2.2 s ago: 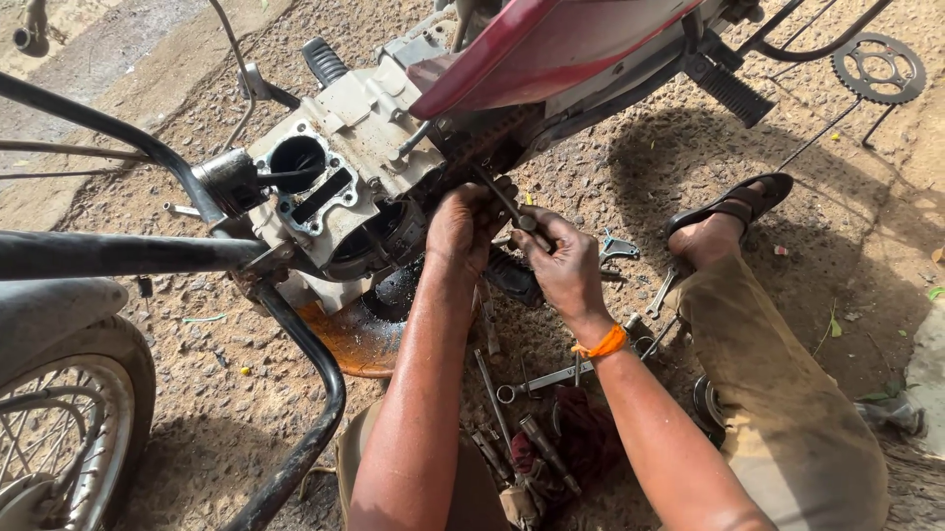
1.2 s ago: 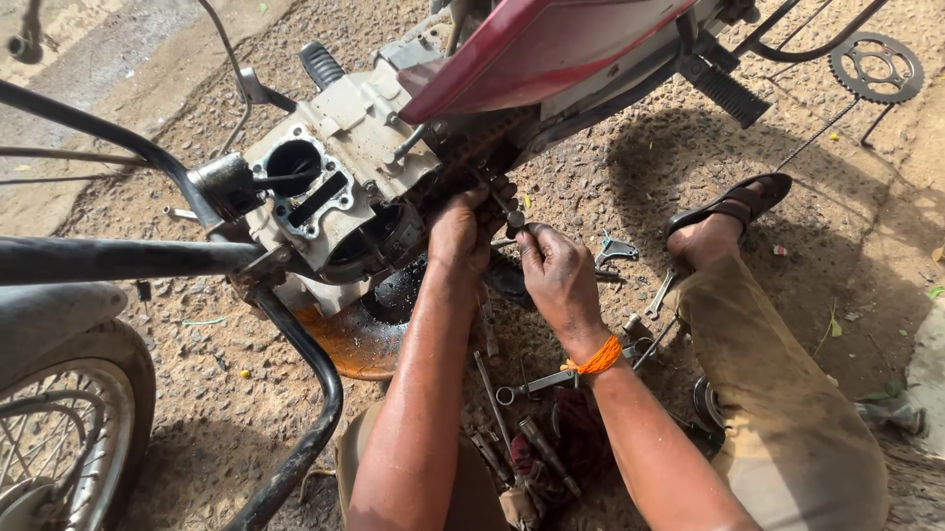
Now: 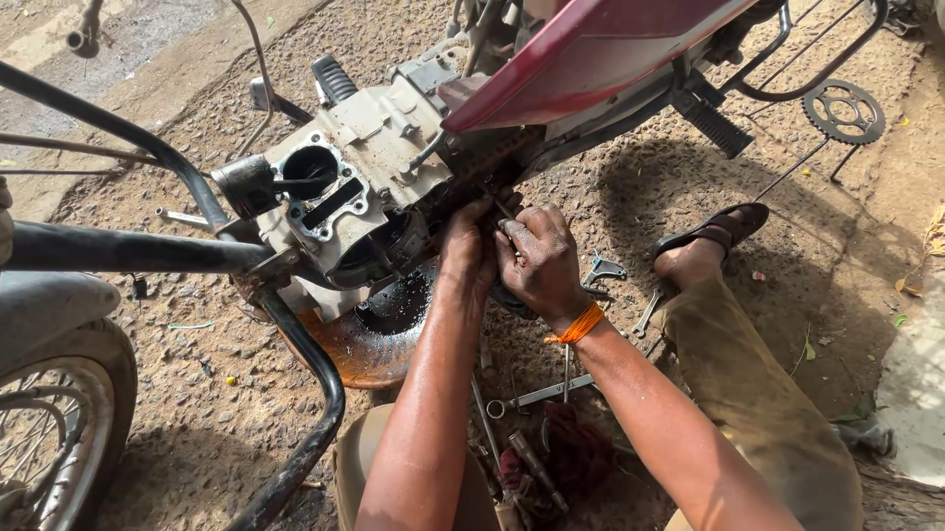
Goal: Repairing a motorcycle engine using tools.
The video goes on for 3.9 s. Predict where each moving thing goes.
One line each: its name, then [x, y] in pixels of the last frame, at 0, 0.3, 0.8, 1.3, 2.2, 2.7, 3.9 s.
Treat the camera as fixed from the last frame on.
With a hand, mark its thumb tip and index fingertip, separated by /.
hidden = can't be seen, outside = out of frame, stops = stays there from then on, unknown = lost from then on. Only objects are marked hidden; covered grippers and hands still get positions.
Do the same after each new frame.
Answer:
left hand: [487, 197]/[505, 193] [477, 199]/[489, 196] [478, 195]/[492, 192] [477, 194]/[489, 188] [476, 193]/[489, 190] [472, 197]/[493, 189] [480, 212]/[489, 218]
right hand: [501, 233]/[506, 222] [499, 235]/[504, 224] [500, 240]/[498, 226] [502, 243]/[501, 224] [536, 242]/[525, 263] [500, 232]/[505, 241] [489, 241]/[495, 244]

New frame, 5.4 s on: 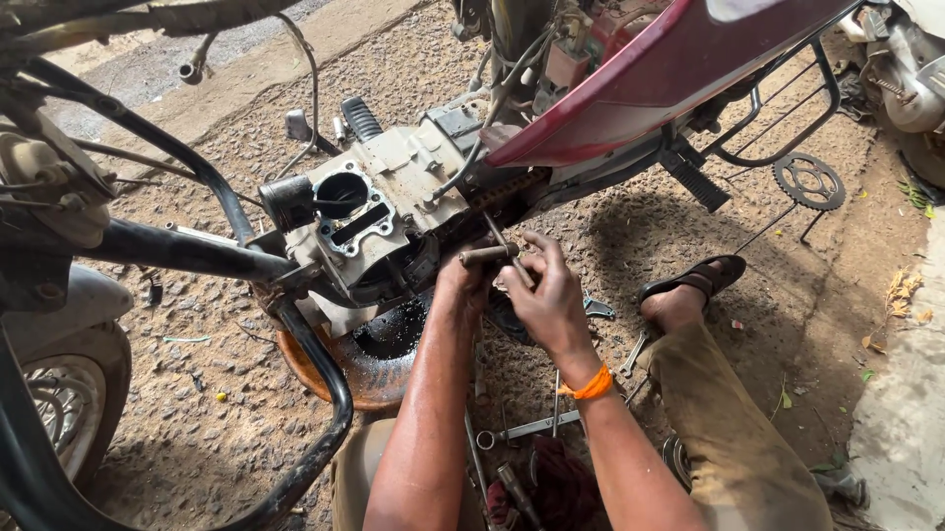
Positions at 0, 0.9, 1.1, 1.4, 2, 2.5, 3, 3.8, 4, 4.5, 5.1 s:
short sliding T-bar socket wrench: [502, 252] [504, 250] [506, 250] [501, 246] [506, 214] [497, 232] [488, 239] [488, 232] [487, 231] [488, 236] [493, 245]
left hand: [491, 245]/[504, 243] [494, 242]/[508, 246] [470, 225]/[484, 235] [500, 259]/[486, 241] [497, 218]/[495, 208] [487, 235]/[480, 220] [472, 252]/[468, 241] [510, 229]/[475, 246] [505, 230]/[475, 242] [507, 229]/[486, 240] [510, 232]/[486, 248]
right hand: [512, 272]/[525, 238] [525, 259]/[512, 262] [525, 262]/[509, 265] [520, 256]/[506, 260] [506, 248]/[492, 249] [502, 255]/[494, 255] [493, 261]/[485, 257] [499, 251]/[492, 254] [496, 263]/[489, 258] [495, 260]/[494, 249] [520, 273]/[521, 265]

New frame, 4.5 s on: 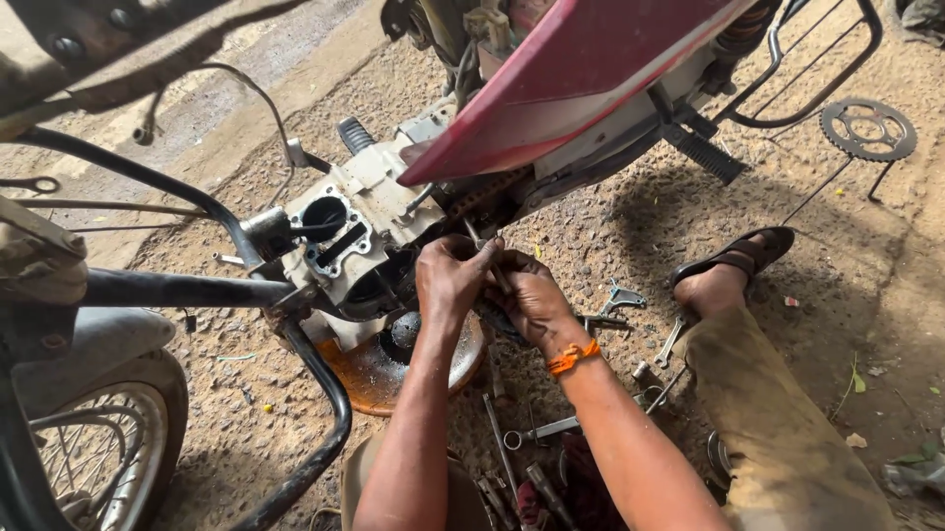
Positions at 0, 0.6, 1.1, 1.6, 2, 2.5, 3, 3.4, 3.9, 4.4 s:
left hand: [497, 242]/[479, 253] [500, 245]/[479, 262] [497, 250]/[478, 278] [490, 256]/[479, 276] [491, 254]/[479, 272] [490, 250]/[483, 263] [483, 252]/[477, 275] [473, 264]/[473, 267] [477, 258]/[484, 269] [478, 253]/[484, 267]
right hand: [492, 271]/[491, 260] [519, 284]/[521, 274] [532, 263]/[534, 257] [506, 269]/[505, 281] [506, 265]/[505, 277] [508, 256]/[504, 262] [501, 264]/[495, 270] [500, 267]/[499, 279] [505, 258]/[503, 270] [512, 259]/[505, 270]

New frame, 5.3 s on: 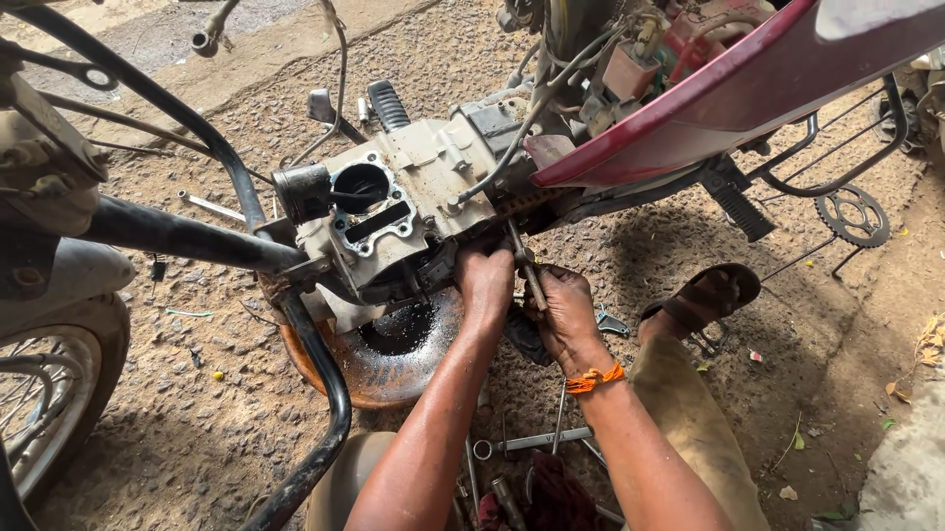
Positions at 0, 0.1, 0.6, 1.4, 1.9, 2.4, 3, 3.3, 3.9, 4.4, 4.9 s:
short sliding T-bar socket wrench: [523, 258] [522, 258] [523, 259] [521, 259] [520, 260] [521, 253] [521, 251] [518, 245] [508, 249] [514, 241] [509, 239]
long T-handle socket wrench: [561, 404] [561, 404] [561, 404] [561, 404] [561, 404] [561, 404] [561, 404] [561, 404] [558, 394] [619, 331] [671, 227]
left hand: [505, 250]/[506, 262] [507, 244]/[509, 261] [506, 254]/[510, 271] [502, 253]/[506, 262] [519, 235]/[513, 277] [530, 250]/[504, 258] [531, 253]/[519, 266] [527, 254]/[526, 273] [524, 245]/[516, 267] [522, 247]/[522, 268] [517, 252]/[517, 269]
right hand: [534, 266]/[527, 275] [533, 268]/[528, 276] [533, 265]/[527, 266] [531, 271]/[527, 283] [535, 267]/[535, 275] [537, 273]/[540, 277] [536, 275]/[536, 281] [553, 278]/[548, 268] [562, 379]/[579, 368] [711, 290]/[688, 298] [851, 189]/[780, 196]

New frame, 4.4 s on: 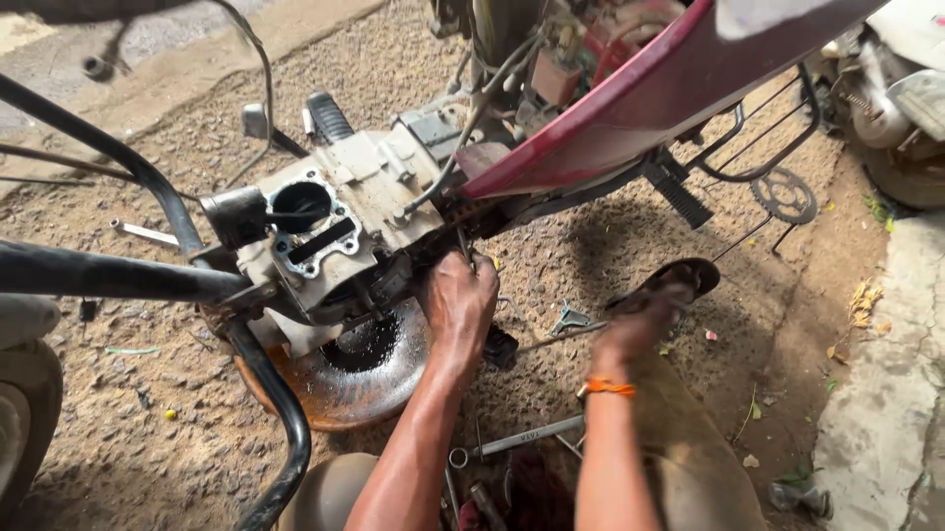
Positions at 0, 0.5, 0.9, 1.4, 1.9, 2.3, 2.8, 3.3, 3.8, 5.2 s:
long T-handle socket wrench: [579, 332] [614, 231] [605, 219] [594, 217] [589, 207] [578, 220] [537, 235] [454, 274] [425, 281] [442, 258]
left hand: [477, 260]/[478, 281] [473, 265]/[475, 282] [477, 260]/[477, 277] [480, 255]/[479, 278] [474, 253]/[481, 272] [473, 248]/[478, 275] [469, 255]/[474, 272] [477, 245]/[486, 268] [473, 241]/[485, 263] [477, 238]/[487, 260]
right hand: [660, 284]/[640, 293] [772, 180]/[711, 190] [755, 169]/[697, 182] [725, 163]/[678, 178] [777, 127]/[693, 178] [781, 146]/[682, 203] [762, 149]/[666, 208] [691, 144]/[615, 209] [619, 165]/[577, 199] [654, 133]/[600, 190]

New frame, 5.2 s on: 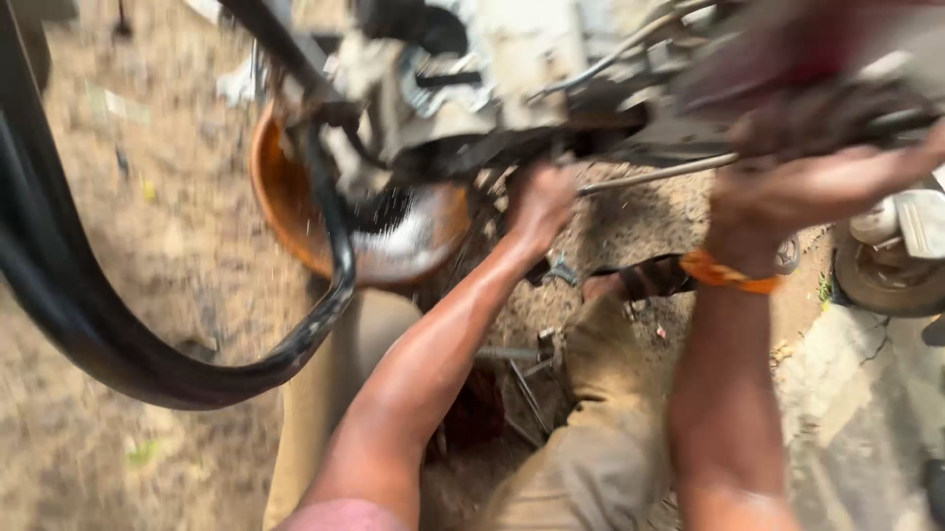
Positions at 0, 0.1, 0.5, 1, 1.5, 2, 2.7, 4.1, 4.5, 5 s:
short sliding T-bar socket wrench: [555, 159] [550, 155] [556, 157] [555, 160] [559, 157] [579, 161] [583, 158] [427, 239] [328, 168] [175, 156]
long T-handle socket wrench: [701, 165] [748, 182] [817, 292] [541, 340] [530, 385] stops
left hand: [575, 164]/[575, 189] [565, 164]/[561, 192] [570, 163]/[558, 188] [558, 175]/[555, 199] [560, 176]/[550, 196] [591, 167]/[561, 194] [600, 170]/[575, 193] [447, 294]/[400, 293] [319, 230]/[281, 218] [194, 178]/[173, 189]
right hand: [920, 140]/[808, 172] outside/[833, 184] [908, 315]/[835, 293] [556, 295]/[532, 313] [593, 245]/[583, 251] [597, 183]/[585, 193] [597, 179]/[588, 192] [803, 423]/[797, 421] outside outside/[891, 502]

